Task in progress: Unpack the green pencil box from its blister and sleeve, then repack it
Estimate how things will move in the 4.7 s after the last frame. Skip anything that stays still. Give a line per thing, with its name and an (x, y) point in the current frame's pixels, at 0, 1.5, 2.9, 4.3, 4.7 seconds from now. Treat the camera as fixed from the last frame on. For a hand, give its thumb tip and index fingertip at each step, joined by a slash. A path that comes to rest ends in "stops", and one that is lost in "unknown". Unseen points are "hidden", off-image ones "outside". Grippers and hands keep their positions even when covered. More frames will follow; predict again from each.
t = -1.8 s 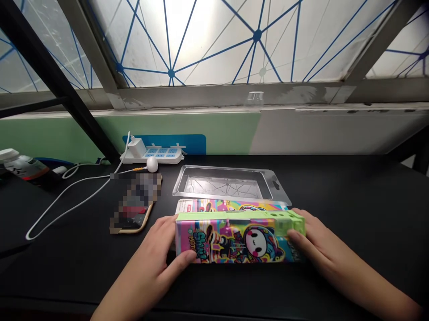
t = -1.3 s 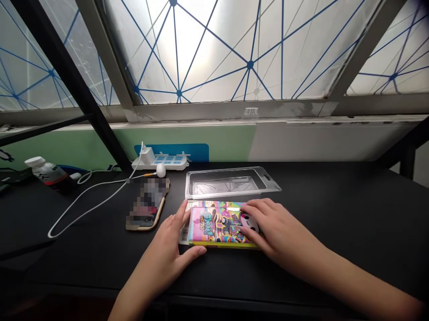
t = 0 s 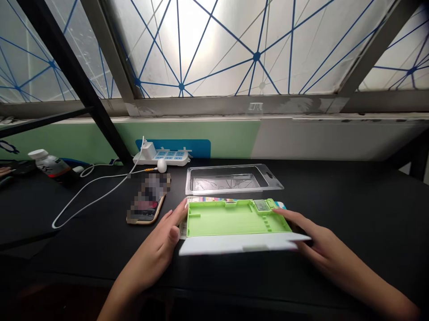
green cartoon pencil box: (236, 222) (231, 180) (216, 182) (216, 182) (218, 198)
clear plastic blister: (232, 179) (232, 179) (232, 179) (232, 179) (225, 197)
printed cardboard backing card: (240, 219) (240, 219) (247, 235) (312, 202) (309, 208)
left hand: (181, 226)/(188, 202) (208, 183)/(204, 172) (212, 185)/(209, 179) (214, 197)/(215, 185) (218, 202)/(219, 187)
right hand: (287, 235)/(276, 210) (265, 188)/(257, 174) (255, 207)/(265, 207) (288, 185)/(293, 188) (278, 187)/(287, 192)

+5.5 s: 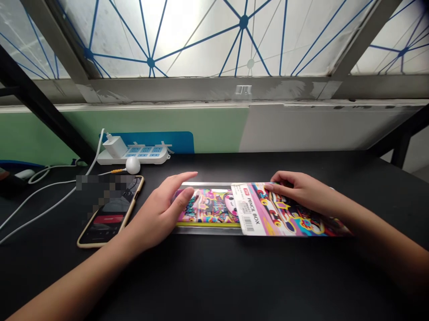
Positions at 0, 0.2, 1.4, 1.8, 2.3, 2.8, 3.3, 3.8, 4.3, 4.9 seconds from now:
green cartoon pencil box: (218, 208) (223, 208) (224, 213) (219, 210) (219, 185) (216, 196) (218, 201) (225, 197) (225, 192) (216, 202)
clear plastic blister: (223, 210) (228, 210) (233, 211) (228, 209) (226, 187) (222, 200) (223, 204) (228, 197) (228, 192) (219, 201)
printed cardboard backing card: (292, 210) (284, 209) (243, 209) (235, 207) (232, 196) (226, 212) (227, 214) (228, 187) (230, 181) (223, 194)
left hand: (193, 188)/(198, 175) (187, 184)/(193, 170) (179, 185)/(170, 165) (176, 174)/(175, 171) (150, 163)/(164, 182) (192, 195)/(197, 192) (201, 218)/(200, 186) (199, 216)/(207, 179) (193, 198)/(194, 172) (195, 209)/(191, 203)

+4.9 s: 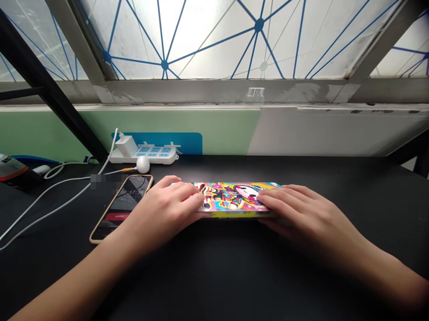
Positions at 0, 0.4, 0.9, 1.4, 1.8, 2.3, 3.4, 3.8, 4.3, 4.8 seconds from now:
green cartoon pencil box: (231, 205) (225, 203) (225, 203) (225, 203) (225, 203) (225, 203) (225, 203) (224, 196) (227, 192) (217, 187)
clear plastic blister: (233, 204) (229, 203) (229, 203) (229, 203) (229, 203) (229, 203) (229, 203) (231, 195) (235, 193) (224, 188)
printed cardboard backing card: (233, 197) (232, 201) (244, 201) (262, 199) (289, 199) (290, 197) (363, 216) (315, 255) (240, 232) (241, 233)
left hand: (207, 211)/(202, 205) (210, 223)/(214, 199) (214, 223)/(205, 181) (213, 223)/(207, 183) (214, 223)/(206, 184) (210, 218)/(204, 183) (193, 193)/(195, 179) (197, 190)/(199, 176) (203, 195)/(203, 179) (209, 203)/(205, 180)
right hand: (266, 213)/(258, 201) (252, 231)/(239, 200) (272, 240)/(250, 203) (260, 233)/(245, 196) (287, 221)/(269, 201) (256, 216)/(240, 193) (328, 217)/(303, 200) (287, 272)/(249, 245) (205, 265)/(193, 240) (243, 193)/(241, 178)

